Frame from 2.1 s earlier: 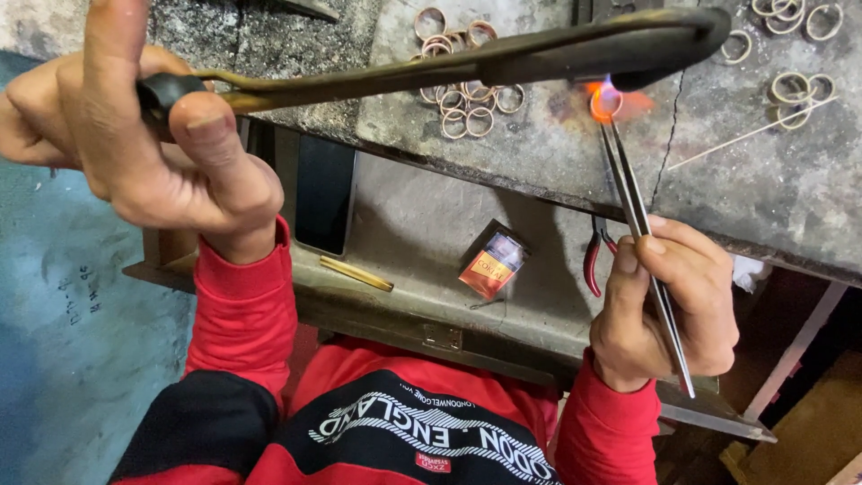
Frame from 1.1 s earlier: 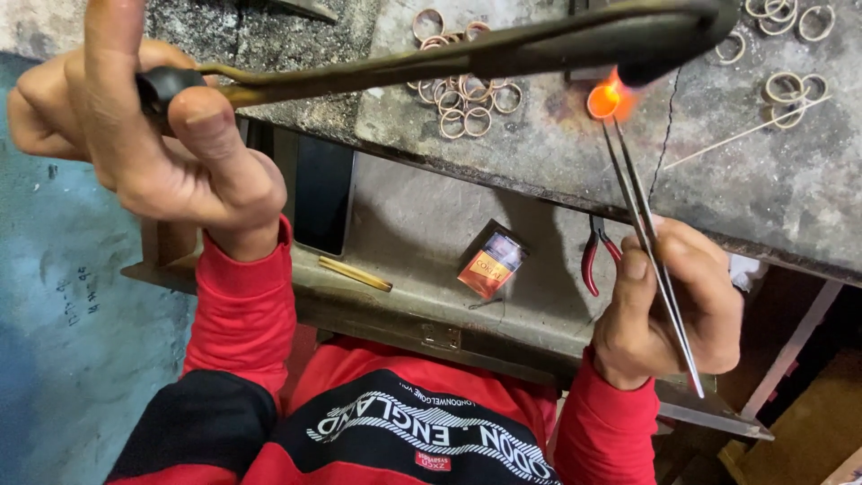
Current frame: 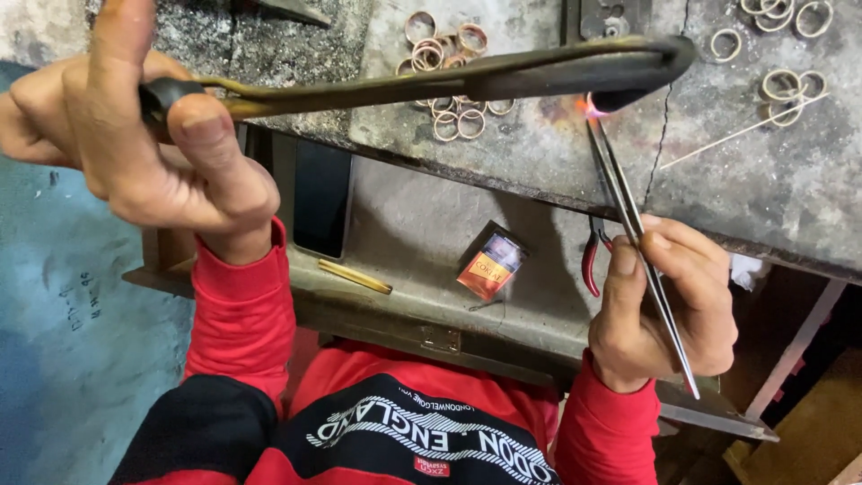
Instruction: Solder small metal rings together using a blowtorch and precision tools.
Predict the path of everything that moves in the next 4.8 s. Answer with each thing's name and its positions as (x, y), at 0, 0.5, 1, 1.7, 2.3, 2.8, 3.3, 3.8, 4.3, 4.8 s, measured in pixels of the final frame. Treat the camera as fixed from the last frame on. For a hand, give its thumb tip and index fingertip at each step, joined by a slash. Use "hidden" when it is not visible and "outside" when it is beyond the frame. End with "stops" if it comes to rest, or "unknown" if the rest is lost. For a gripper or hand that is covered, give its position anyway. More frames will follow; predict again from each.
brass and black blowtorch: (418, 85) (429, 88) (432, 83) (448, 85) (428, 89) (427, 93) (429, 94) (348, 28) (429, 80) (437, 78)
long steel tweezers: (644, 256) (651, 255) (653, 259) (652, 254) (638, 252) (635, 254) (655, 258) (762, 283) (698, 258) (690, 247)
left hand: (193, 114)/outside (205, 120)/(148, 5) (228, 115)/(169, 5) (229, 117)/(179, 12) (202, 121)/(158, 11) (213, 117)/(177, 14) (215, 115)/(176, 11) (127, 107)/(81, 20) (209, 109)/outside (216, 110)/outside
right hand: (633, 244)/(657, 247) (639, 244)/(664, 248) (639, 246)/(664, 249) (639, 243)/(665, 246) (620, 244)/(632, 247) (622, 234)/(627, 246) (651, 252)/(670, 246) (785, 292)/(780, 279) (693, 255)/(718, 258) (684, 245)/(705, 245)

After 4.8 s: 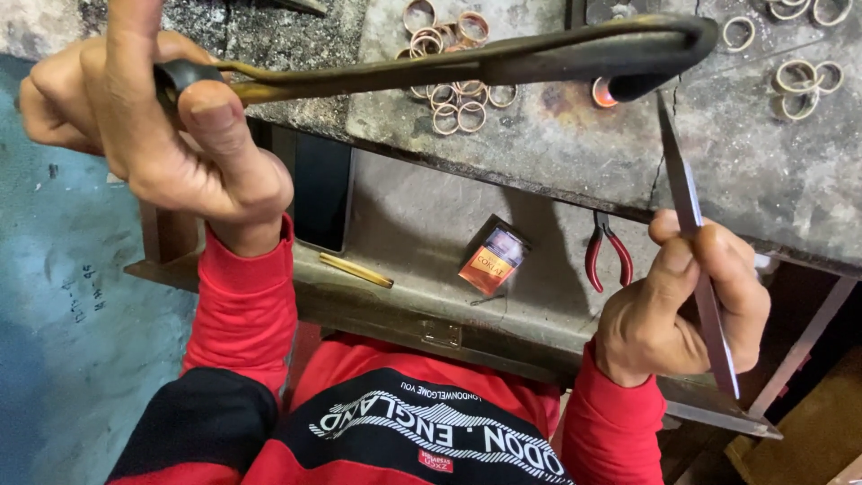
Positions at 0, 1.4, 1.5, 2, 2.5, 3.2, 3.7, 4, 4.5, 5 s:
brass and black blowtorch: (434, 70) (442, 73) (441, 74) (441, 74) (434, 66) (415, 53) (366, 24) (384, 26) (436, 85) (418, 58)
long steel tweezers: (696, 245) (692, 251) (689, 252) (698, 251) (697, 248) (710, 284) (684, 261) (718, 225) (711, 253) (696, 273)
left hand: (203, 105)/outside (210, 110)/outside (211, 110)/outside (209, 109)/outside (203, 109)/outside (185, 108)/outside (134, 106)/outside (145, 108)/(80, 3) (201, 117)/outside (177, 113)/outside
right hand: (690, 243)/(712, 244) (681, 240)/(697, 235) (681, 238)/(697, 236) (691, 240)/(710, 239) (691, 240)/(709, 239) (706, 272)/(750, 272) (664, 228)/(694, 226) (723, 213)/(734, 216) (706, 249)/(743, 236) (686, 254)/(707, 255)

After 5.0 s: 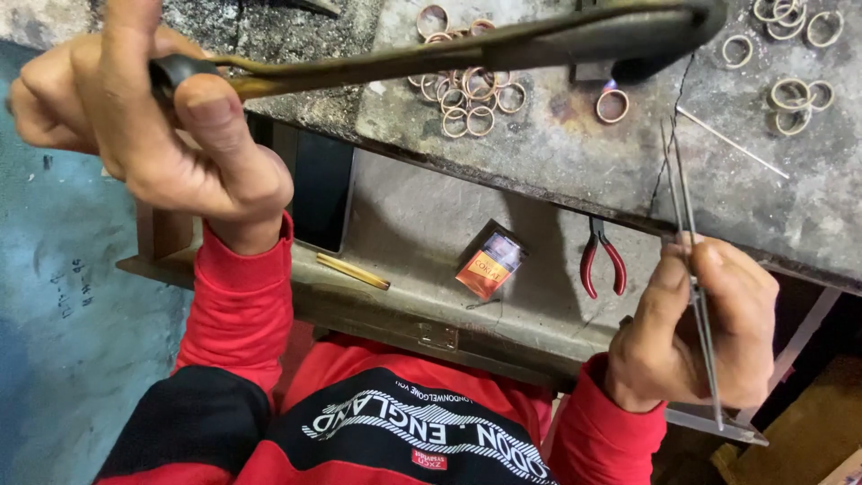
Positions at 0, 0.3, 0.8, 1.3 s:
brass and black blowtorch: (436, 57) (429, 50) (436, 82) (445, 82)
thin solder rod: (733, 141) (733, 141) (697, 153) hidden
left hand: (201, 99)/outside (177, 100)/outside (206, 112)/outside (207, 107)/outside
right hand: (685, 255)/(705, 257) (684, 253)/(701, 251) (686, 280)/(701, 272) (672, 255)/(696, 256)

